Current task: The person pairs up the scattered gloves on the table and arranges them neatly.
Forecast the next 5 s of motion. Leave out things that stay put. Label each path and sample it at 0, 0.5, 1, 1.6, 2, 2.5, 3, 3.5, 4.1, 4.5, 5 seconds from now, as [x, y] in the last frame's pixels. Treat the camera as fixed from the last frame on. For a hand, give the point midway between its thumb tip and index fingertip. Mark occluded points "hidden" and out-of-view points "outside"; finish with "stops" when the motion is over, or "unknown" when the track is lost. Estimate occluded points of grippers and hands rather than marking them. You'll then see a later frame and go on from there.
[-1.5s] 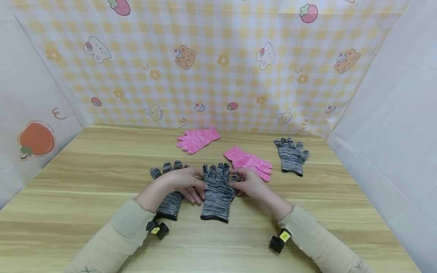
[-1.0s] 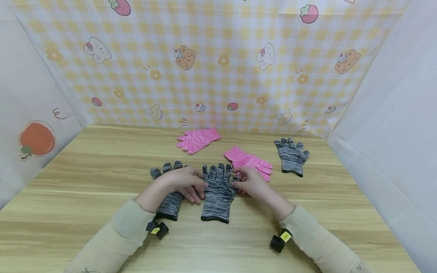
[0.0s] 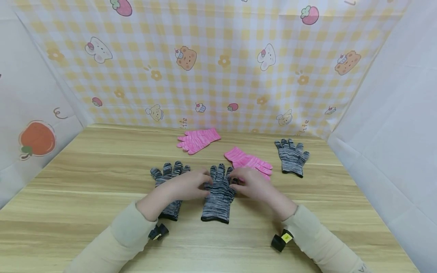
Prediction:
left hand: [209, 191] [208, 200] [207, 201] [207, 201] [208, 200] [212, 189] [216, 175] [224, 164] [235, 156] [245, 153] [254, 150]
right hand: [226, 181] [223, 191] [223, 193] [222, 192] [223, 190] [225, 184] [234, 175] [249, 163] [272, 151] [287, 147] [301, 145]

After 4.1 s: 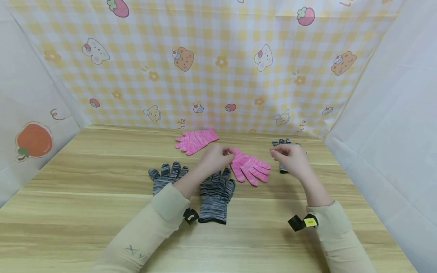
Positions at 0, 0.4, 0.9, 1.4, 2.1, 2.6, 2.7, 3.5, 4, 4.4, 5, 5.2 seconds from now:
gray striped knit glove: [285, 143] [285, 143] [285, 143] [285, 143] [285, 143] [285, 143] [285, 143] [288, 157] [287, 158] stops
left hand: [233, 156] [242, 153] [252, 150] [262, 149] [273, 151] [276, 150] [276, 150] [274, 150] [274, 152] [275, 153] [279, 155] [279, 155]
right hand: [270, 151] [285, 147] [298, 145] [305, 148] [311, 150] [313, 150] [312, 150] [307, 151] [304, 153] [299, 153] [297, 154] [295, 153]

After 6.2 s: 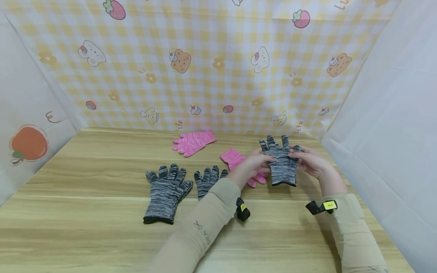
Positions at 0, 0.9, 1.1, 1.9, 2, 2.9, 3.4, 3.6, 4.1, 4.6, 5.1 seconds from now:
gray striped knit glove: [282, 162] [275, 160] [273, 160] [262, 164] [261, 165] [246, 170] [235, 173] [231, 174] [223, 177] [215, 183] [214, 189]
left hand: [272, 154] [263, 150] [259, 150] [247, 152] [246, 152] [236, 154] [222, 154] [217, 156] [208, 157] [198, 162] [196, 168]
right hand: [287, 151] [282, 152] [279, 151] [270, 154] [269, 154] [257, 158] [248, 161] [244, 162] [236, 164] [227, 169] [224, 174]

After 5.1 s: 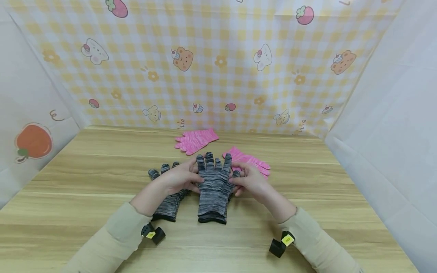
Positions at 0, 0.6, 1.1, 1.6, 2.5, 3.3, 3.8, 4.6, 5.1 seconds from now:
left hand: [198, 167] [200, 171] [199, 172] [200, 177] [198, 176] [194, 166] [194, 166] [195, 171] [194, 173]
right hand: [226, 173] [226, 178] [226, 181] [226, 182] [226, 186] [232, 171] [228, 163] [223, 167] [223, 170]

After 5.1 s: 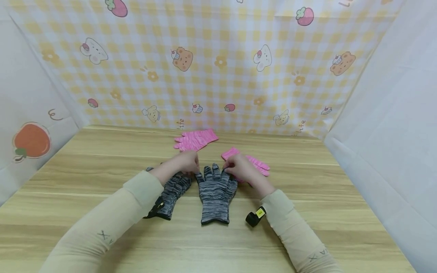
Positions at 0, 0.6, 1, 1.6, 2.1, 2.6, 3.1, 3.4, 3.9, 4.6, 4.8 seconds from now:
left hand: [194, 174] [194, 171] [205, 163] [213, 164] [211, 166] [210, 165] [212, 166] [212, 165] [206, 170] stops
right hand: [222, 170] [220, 169] [217, 169] [215, 185] [213, 203] [212, 220] [211, 222] [210, 224] [212, 219] stops

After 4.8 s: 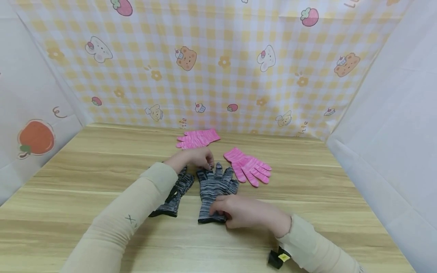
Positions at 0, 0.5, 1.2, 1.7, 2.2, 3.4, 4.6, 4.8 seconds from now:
left hand: [207, 169] [207, 169] [208, 169] [208, 169] [210, 164] [223, 147] [227, 148] [227, 148]
right hand: [216, 221] [214, 222] [211, 225] [211, 224] [215, 213] [246, 162] [270, 162] [270, 162]

